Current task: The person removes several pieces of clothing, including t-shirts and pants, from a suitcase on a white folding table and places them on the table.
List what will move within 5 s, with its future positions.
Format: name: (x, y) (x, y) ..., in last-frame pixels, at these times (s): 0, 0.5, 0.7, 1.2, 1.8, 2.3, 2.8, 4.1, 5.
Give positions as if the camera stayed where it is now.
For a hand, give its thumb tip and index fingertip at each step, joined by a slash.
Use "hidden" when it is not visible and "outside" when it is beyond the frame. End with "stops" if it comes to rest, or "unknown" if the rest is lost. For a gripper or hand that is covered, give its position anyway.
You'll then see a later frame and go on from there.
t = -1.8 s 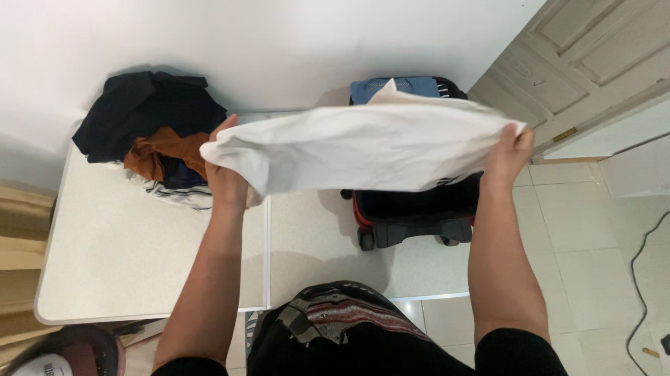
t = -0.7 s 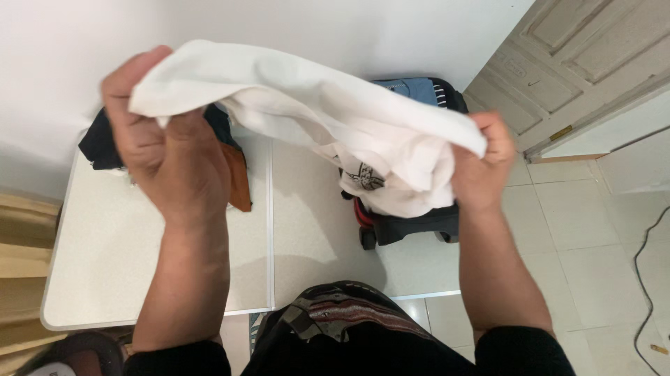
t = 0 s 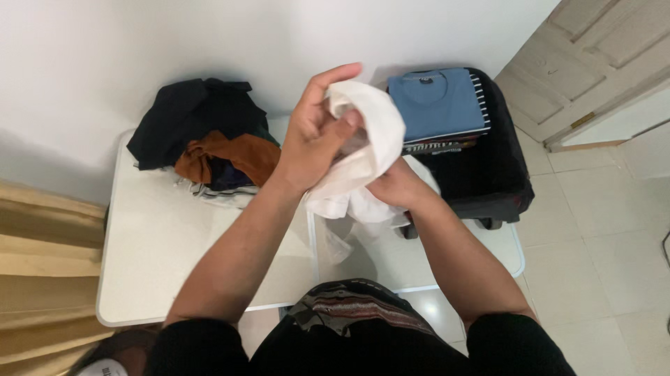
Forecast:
white t-shirt with black logo: (361, 167) (351, 185) (349, 205) (327, 184) (323, 198) (315, 167) (316, 156) (255, 89) (195, 111)
left hand: (354, 121)/(348, 81) (336, 230)/(339, 223) (330, 223)/(331, 217) (309, 177)/(320, 175) (318, 162)/(320, 172) (214, 115)/(225, 125) (208, 97)/(218, 100) (224, 94)/(211, 73) (267, 104)/(243, 90)
right hand: (345, 173)/(338, 148) (345, 177)/(363, 161) (259, 250)/(257, 225) (241, 246)/(241, 234) (336, 165)/(341, 163) (412, 128)/(419, 133) (432, 111)/(436, 118) (357, 148)/(354, 149) (407, 157)/(405, 156)

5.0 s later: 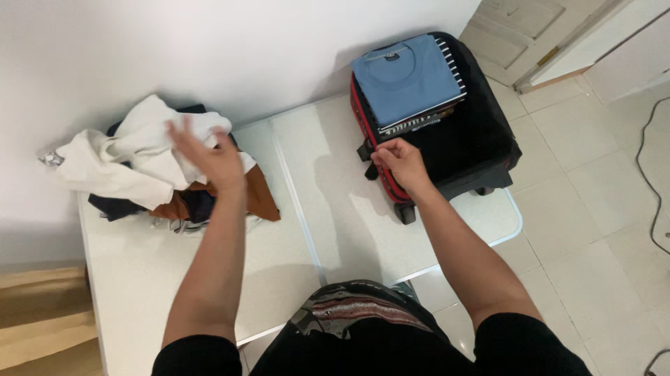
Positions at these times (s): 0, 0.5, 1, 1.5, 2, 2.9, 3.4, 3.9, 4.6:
white t-shirt with black logo: (141, 155) (201, 152) stops
black t-shirt with white print: (445, 148) (445, 148) (439, 157) (447, 152) (505, 146) (541, 132) (551, 87) (519, 109) (484, 134)
left hand: (220, 130)/(190, 120) (430, 189)/(414, 187) (437, 184)/(420, 185) (438, 183)/(422, 186) (437, 182)/(426, 143) (432, 184)/(419, 170) (427, 185)/(414, 171) (434, 154)/(415, 131) (407, 130)/(401, 130)
right hand: (380, 152)/(378, 150) (431, 179)/(439, 160) (451, 168)/(453, 153) (438, 180)/(430, 160) (454, 121)/(457, 117) (490, 82)/(498, 76) outside unknown

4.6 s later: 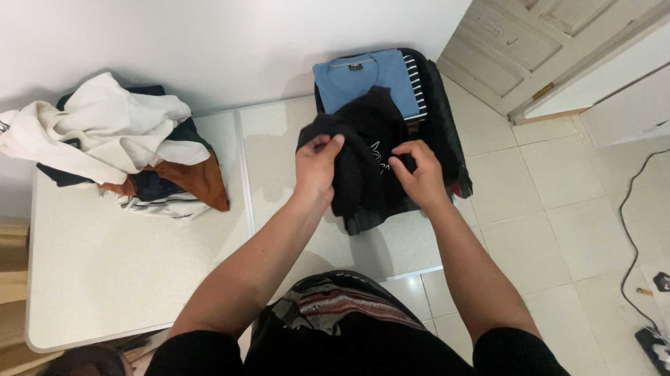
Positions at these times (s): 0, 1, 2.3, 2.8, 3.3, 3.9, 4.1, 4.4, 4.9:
black t-shirt with white print: (361, 151) (416, 143) (462, 97) (389, 113) (380, 107) (367, 122) (360, 137) (358, 146) (371, 130)
left hand: (339, 139)/(335, 139) (385, 106)/(382, 101) outside unknown
right hand: (390, 162)/(397, 152) (476, 93)/(468, 90) (368, 169)/(387, 142) (444, 135)/(451, 125) (387, 169)/(389, 155) (415, 139)/(412, 143) (432, 132)/(429, 131) (406, 155)/(408, 157) (456, 75)/(454, 84)

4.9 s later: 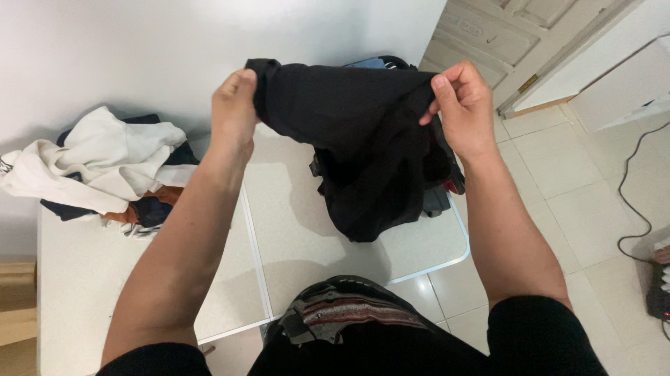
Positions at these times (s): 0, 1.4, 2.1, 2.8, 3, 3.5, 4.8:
black t-shirt with white print: (361, 136) (361, 147) (389, 158) (381, 138) (368, 123) (382, 138) (282, 158)
left hand: (253, 71)/(258, 71) (336, 124)/(344, 116) (352, 157)/(339, 111) (372, 99)/(377, 86) (336, 88)/(343, 80) (358, 145)/(352, 114) (313, 166)/(299, 147)
right hand: (436, 76)/(436, 85) (381, 168)/(388, 164) (441, 114)/(443, 119) (377, 176)/(379, 146) (395, 149)/(395, 129) (414, 111)/(411, 94) (331, 158)/(326, 145)

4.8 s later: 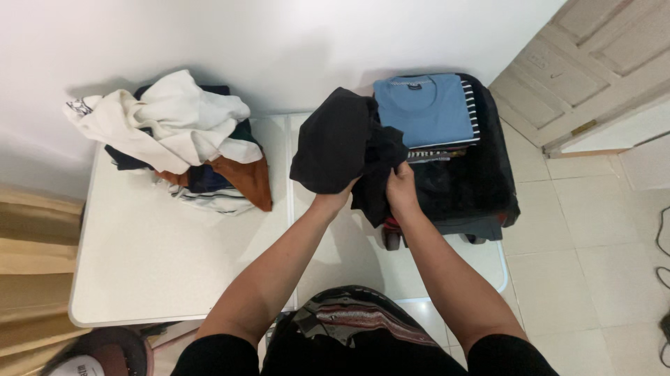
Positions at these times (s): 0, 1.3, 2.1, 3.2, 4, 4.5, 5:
black t-shirt with white print: (348, 151) (155, 112) (152, 118) stops
blue t-shirt: (422, 110) (422, 110) (422, 110) (433, 102) (432, 173) (432, 175) (427, 176)
left hand: (366, 164)/(354, 143) (215, 146)/(204, 117) (339, 191)/(346, 168) (409, 236)/(396, 224) (410, 193)/(402, 176) (405, 205)/(414, 197) (402, 209)/(413, 206)
right hand: (384, 161)/(381, 146) (246, 174)/(243, 150) (414, 203)/(420, 207) (435, 132)/(441, 122) (448, 171)/(449, 163) (426, 203)/(431, 202) (426, 201)/(428, 205)

